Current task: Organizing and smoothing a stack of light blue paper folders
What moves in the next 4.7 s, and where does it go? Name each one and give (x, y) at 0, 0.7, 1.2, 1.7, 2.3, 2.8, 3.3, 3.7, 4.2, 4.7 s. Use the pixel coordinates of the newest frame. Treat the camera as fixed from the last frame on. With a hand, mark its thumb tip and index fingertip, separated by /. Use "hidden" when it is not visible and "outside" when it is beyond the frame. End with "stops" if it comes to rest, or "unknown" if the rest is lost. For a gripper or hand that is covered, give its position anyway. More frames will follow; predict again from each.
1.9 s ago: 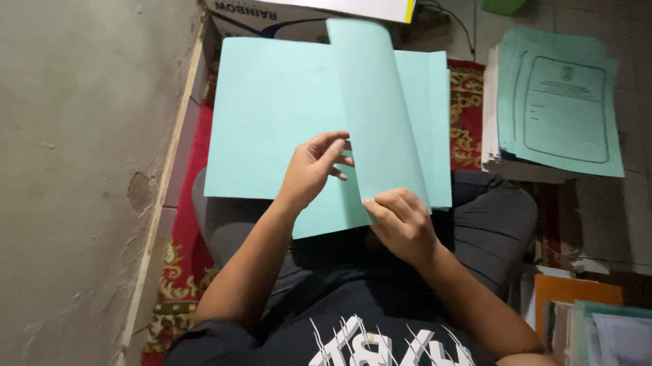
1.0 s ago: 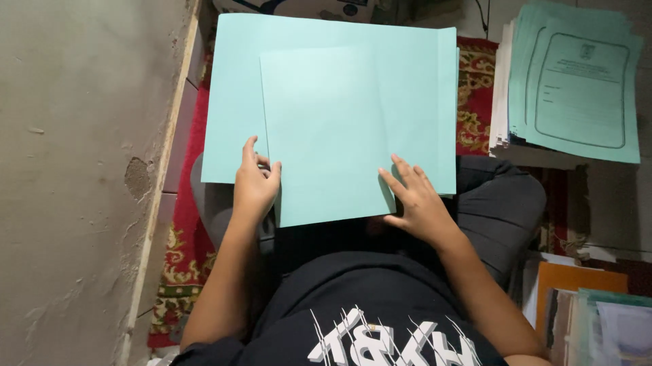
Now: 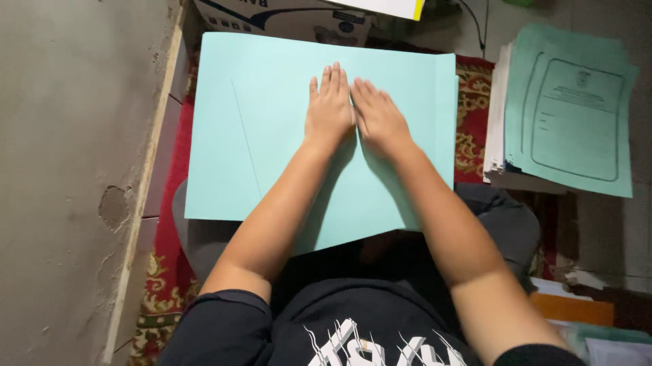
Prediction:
light blue paper folder: (318, 153) (313, 148) (311, 149) (316, 153) (312, 148) (310, 143) (309, 150) (350, 119) (367, 192) (438, 156)
left hand: (347, 101)/(342, 71) (356, 92)/(354, 60) (348, 105)/(339, 74) (342, 115)/(333, 80) (356, 59)/(345, 32) (375, 158)/(379, 126) (319, 225)/(333, 202) (312, 243)/(317, 227) (283, 227)/(315, 220) (405, 227)/(396, 193)
right hand: (354, 112)/(351, 86) (384, 216)/(379, 189) (373, 176)/(374, 145) (349, 91)/(349, 62) (378, 215)/(384, 182) (372, 212)/(377, 177) (426, 200)/(406, 183) (394, 218)/(387, 198) (425, 237)/(422, 211) (486, 261)/(477, 255)

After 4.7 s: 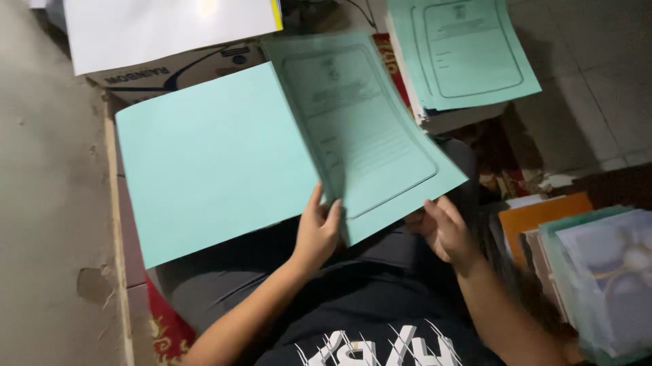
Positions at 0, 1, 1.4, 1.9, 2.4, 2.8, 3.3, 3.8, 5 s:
light blue paper folder: (357, 132) (447, 48) stops
light blue paper folder: (234, 163) (234, 163) (245, 153) (243, 156) (243, 159) (240, 168) (244, 170) (239, 166) (232, 150)
left hand: (337, 202)/(321, 177) (327, 168)/(329, 154) (326, 169)/(329, 153) (324, 171)/(336, 151) (326, 97)/(317, 72) (317, 95)/(308, 69) (319, 97)/(305, 71) (319, 90)/(315, 65) (326, 148)/(327, 126)
right hand: (429, 203)/(421, 201) (448, 114)/(456, 110) (359, 159)/(363, 143) (345, 181)/(337, 170) (363, 183)/(347, 168) (333, 125)/(324, 102) (328, 122)/(320, 96) (336, 147)/(330, 118) (359, 183)/(361, 159)

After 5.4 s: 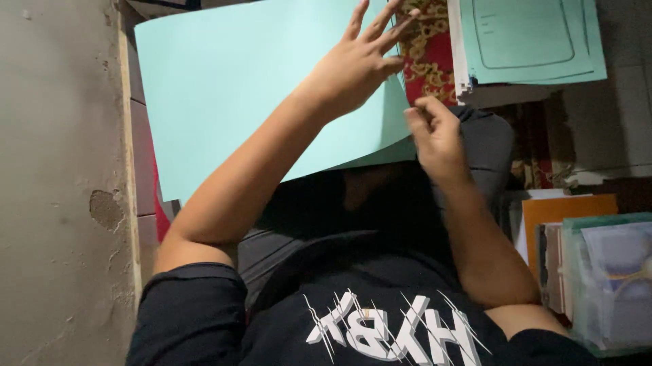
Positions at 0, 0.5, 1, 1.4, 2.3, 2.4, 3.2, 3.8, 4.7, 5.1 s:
light blue paper folder: (280, 91) (295, 91) (301, 107) (318, 108) (323, 96) (324, 98) (313, 99) (312, 95) stops
left hand: (389, 71)/(404, 64) (387, 85)/(403, 54) (217, 109)/(251, 95) (287, 143)/(264, 117) (329, 70)/(311, 41) (328, 71)/(312, 41) (248, 39)/(222, 17) (280, 141)/(256, 115) (253, 35)/(219, 15) (264, 50)/(241, 23)
right hand: (409, 110)/(408, 116) (420, 106)/(439, 100) (295, 191)/(265, 167) (372, 196)/(348, 139) (352, 129)/(354, 96) (336, 79)/(336, 46) (363, 147)/(361, 111) (356, 145)/(360, 109) (316, 35)/(324, 2) (358, 148)/(362, 113)

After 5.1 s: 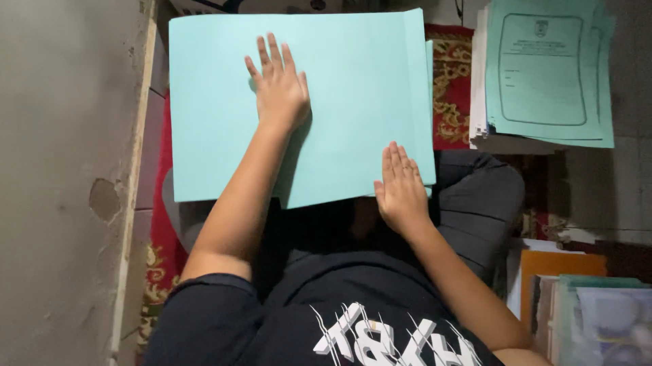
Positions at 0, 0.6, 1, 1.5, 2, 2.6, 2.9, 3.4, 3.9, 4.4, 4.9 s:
light blue paper folder: (338, 120) (331, 122) (355, 100) (322, 143) (436, 94) (553, 79) stops
light blue paper folder: (232, 110) (232, 110) (232, 110) (232, 110) (232, 110) (232, 110) (232, 110) (304, 111) (296, 108) (288, 111) (285, 112)
left hand: (302, 74)/(284, 44) (311, 196)/(319, 167) (348, 212)/(340, 169) (316, 187)/(314, 173) (409, 167)/(412, 152) (422, 151)/(434, 137) (409, 151)/(438, 137) (402, 146)/(425, 125) (401, 141)/(415, 130) (401, 143)/(407, 131) (393, 99)/(391, 67)
right hand: (377, 182)/(386, 149) (391, 157)/(401, 137) (426, 153)/(428, 130) (366, 257)/(364, 227) (460, 201)/(462, 195) (535, 137)/(537, 138) (448, 159)/(444, 150) (425, 174)/(430, 149) (414, 172)/(416, 155) (408, 179)/(399, 150) (396, 192)/(395, 166)

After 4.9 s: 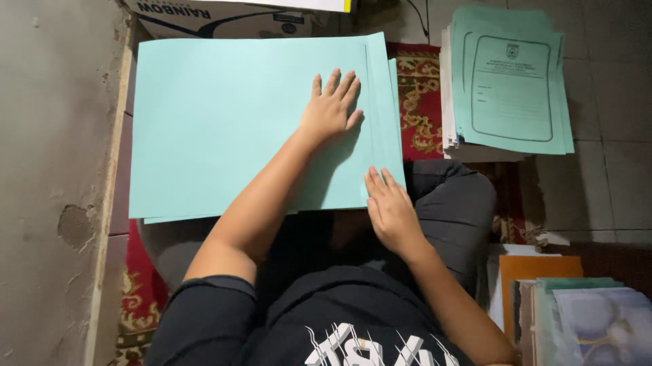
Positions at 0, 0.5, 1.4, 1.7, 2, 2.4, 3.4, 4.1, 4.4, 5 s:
light blue paper folder: (255, 127) (254, 130) (260, 134) (258, 131) (257, 133) (259, 128) (264, 127) (315, 140) (309, 140) (306, 133)
left hand: (361, 112)/(358, 81) (357, 113)/(354, 80) (358, 115)/(354, 83) (367, 100)/(365, 71) (374, 72)/(367, 49) (363, 113)/(365, 87) (346, 164)/(358, 140) (282, 141)/(289, 141) (261, 165)/(249, 148) (346, 135)/(340, 107)
right hand: (368, 201)/(366, 175) (362, 174)/(365, 141) (362, 106)/(359, 78) (365, 186)/(367, 153) (364, 196)/(368, 164) (361, 154)/(366, 124) (370, 170)/(372, 159) (273, 257)/(261, 222) (361, 223)/(351, 184) (348, 218)/(355, 179)

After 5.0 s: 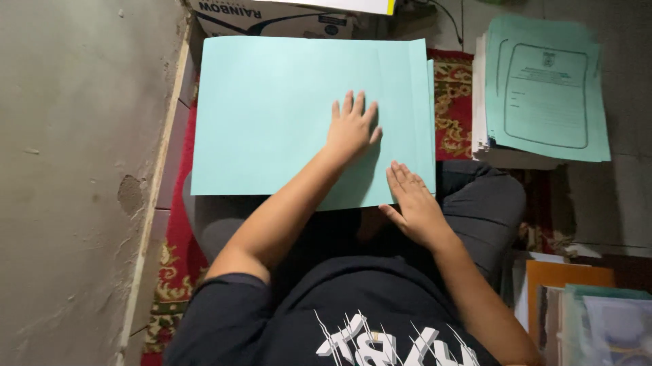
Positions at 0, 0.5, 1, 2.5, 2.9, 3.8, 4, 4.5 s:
light blue paper folder: (341, 127) (343, 130) (346, 136) (346, 122) (433, 87) (569, 84) stops
light blue paper folder: (260, 117) (260, 117) (260, 117) (260, 117) (260, 117) (293, 116) (292, 117) (288, 113)
left hand: (379, 130)/(375, 104) (371, 111)/(367, 86) (326, 81)/(317, 57) (308, 188)/(322, 180) (439, 137)/(460, 116) (414, 143)/(426, 143) (412, 144)/(418, 144) (400, 117)/(402, 101)
right hand: (378, 208)/(387, 172) (372, 107)/(373, 79) (379, 127)/(380, 98) (360, 218)/(376, 180) (478, 169)/(479, 190) (485, 149)/(483, 144) (410, 174)/(428, 141) (380, 183)/(393, 157)

